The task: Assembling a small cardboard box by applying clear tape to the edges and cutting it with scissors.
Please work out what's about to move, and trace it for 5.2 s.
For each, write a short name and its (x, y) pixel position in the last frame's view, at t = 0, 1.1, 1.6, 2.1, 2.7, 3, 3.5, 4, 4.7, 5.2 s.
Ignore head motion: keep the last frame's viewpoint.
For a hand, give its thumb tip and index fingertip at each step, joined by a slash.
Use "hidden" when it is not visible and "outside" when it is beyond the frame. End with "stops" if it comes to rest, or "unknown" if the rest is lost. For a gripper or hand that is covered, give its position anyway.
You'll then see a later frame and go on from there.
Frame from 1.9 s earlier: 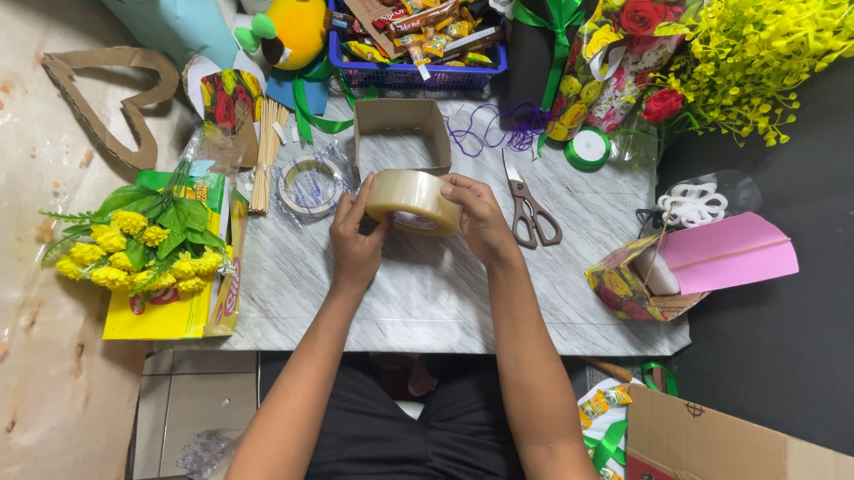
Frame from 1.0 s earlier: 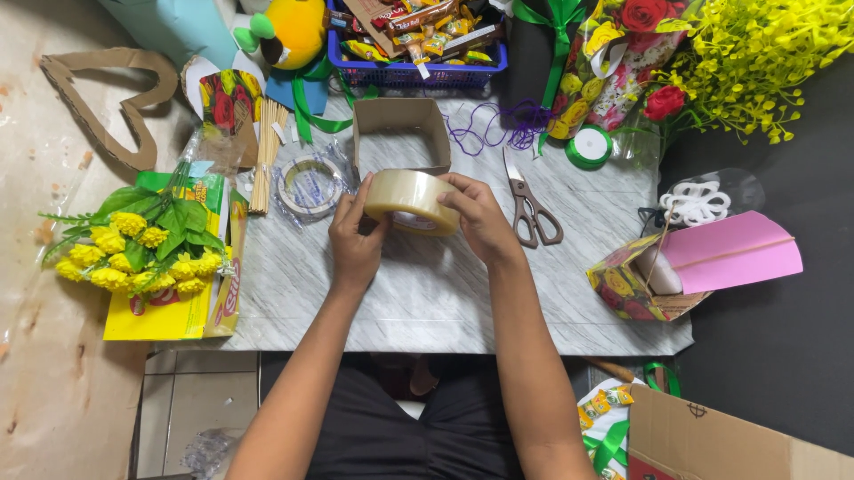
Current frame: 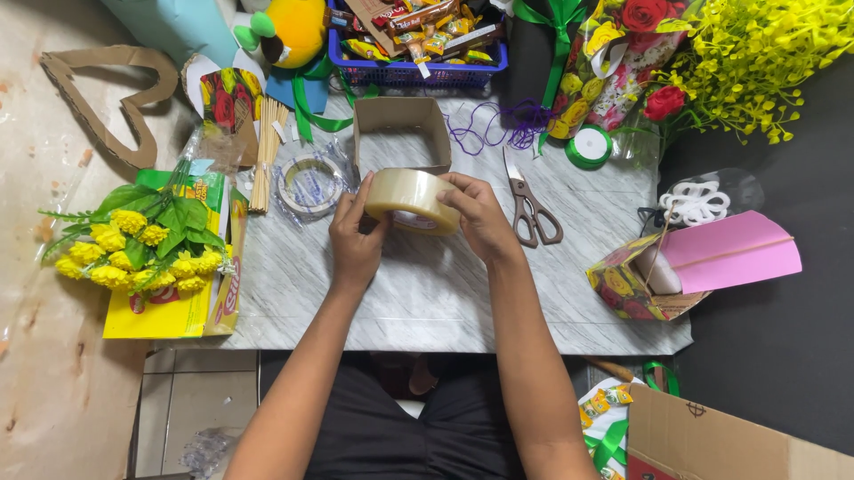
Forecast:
roll of clear packing tape: (412, 201) (413, 201) (414, 200) (414, 201) (430, 207) (426, 209) (428, 207) (419, 220) stops
left hand: (387, 211)/(366, 175) (387, 212)/(366, 175) (386, 212)/(366, 176) (386, 212)/(365, 176) (409, 239)/(385, 207) (424, 255)/(400, 233) (443, 278)/(411, 246) (400, 221)/(385, 178) stops
right hand: (434, 197)/(423, 188) (435, 194)/(423, 186) (437, 196)/(424, 188) (439, 196)/(427, 187) (453, 220)/(435, 177) (463, 209)/(465, 158) (431, 193)/(430, 188) (441, 212)/(421, 205) (441, 209)/(417, 199) (443, 201)/(417, 196)

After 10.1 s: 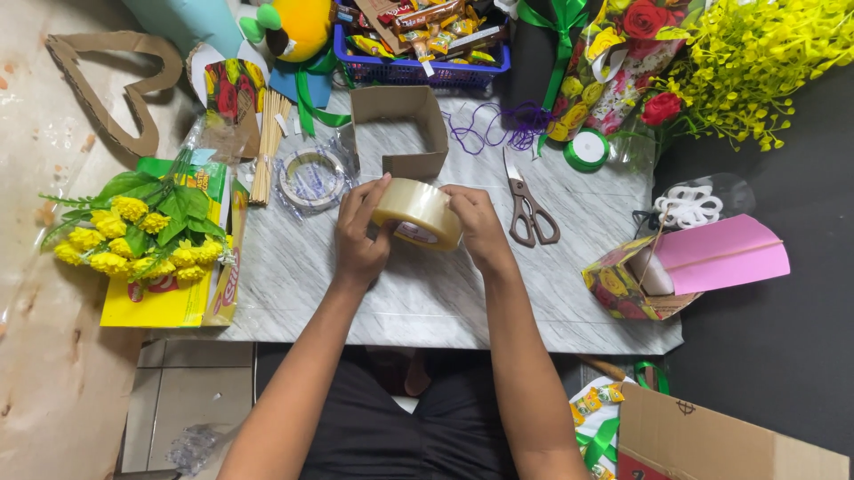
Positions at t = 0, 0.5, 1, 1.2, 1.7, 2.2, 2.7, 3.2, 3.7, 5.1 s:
right hand: (446, 205)/(426, 208) (442, 204)/(427, 205) (449, 206)/(432, 205) (442, 207)/(428, 210) (452, 209)/(435, 208) (449, 215)/(435, 211) (442, 209)/(431, 207) (453, 223)/(432, 210) (445, 217)/(433, 207) (442, 221)/(432, 210)

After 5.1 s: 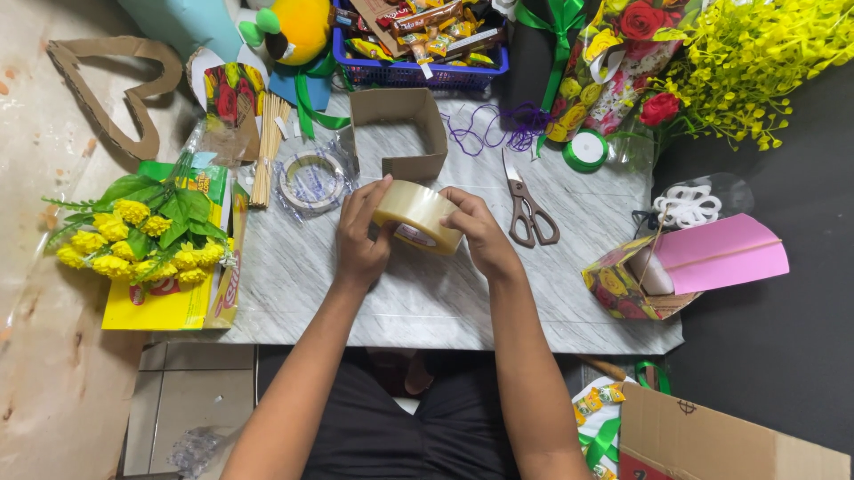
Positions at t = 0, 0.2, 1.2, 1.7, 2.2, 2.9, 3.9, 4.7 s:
right hand: (442, 223)/(432, 211) (450, 225)/(430, 210) (438, 228)/(427, 211) (448, 235)/(431, 210) (434, 233)/(427, 210) (431, 232)/(425, 208) (437, 224)/(433, 195) (438, 227)/(429, 192)

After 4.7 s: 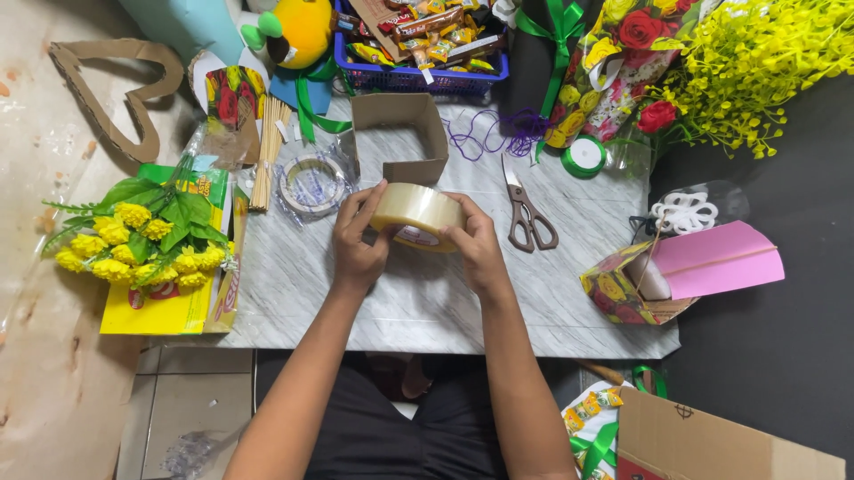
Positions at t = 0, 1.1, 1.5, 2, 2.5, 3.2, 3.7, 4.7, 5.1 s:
right hand: (440, 232)/(431, 196) (444, 224)/(429, 204) (442, 225)/(434, 208) (436, 224)/(429, 209) (449, 219)/(431, 205) (448, 223)/(433, 208) (442, 215)/(432, 208) (456, 215)/(436, 213) (449, 210)/(435, 217)

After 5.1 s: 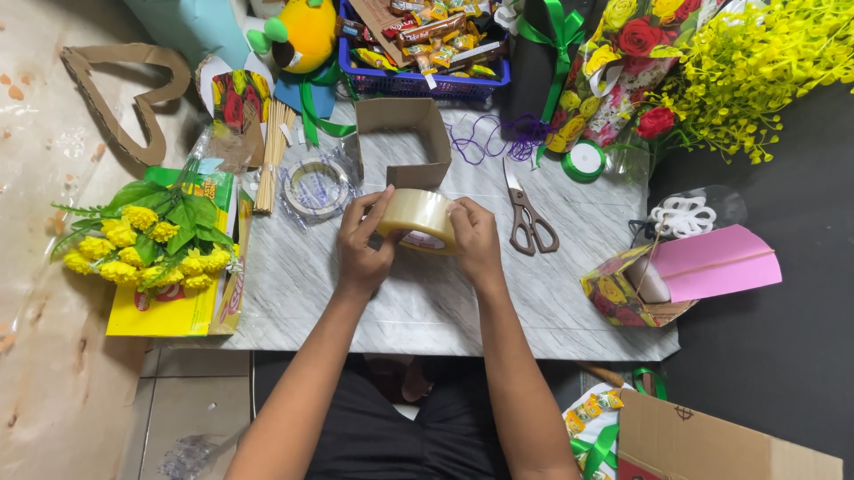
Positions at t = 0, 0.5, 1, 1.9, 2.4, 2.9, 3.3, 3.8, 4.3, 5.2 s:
right hand: (452, 213)/(438, 220) (463, 204)/(442, 221) (453, 209)/(444, 225) (458, 213)/(443, 224) (454, 210)/(442, 223) (469, 206)/(466, 190) (453, 199)/(451, 201) (457, 199)/(459, 206) stops

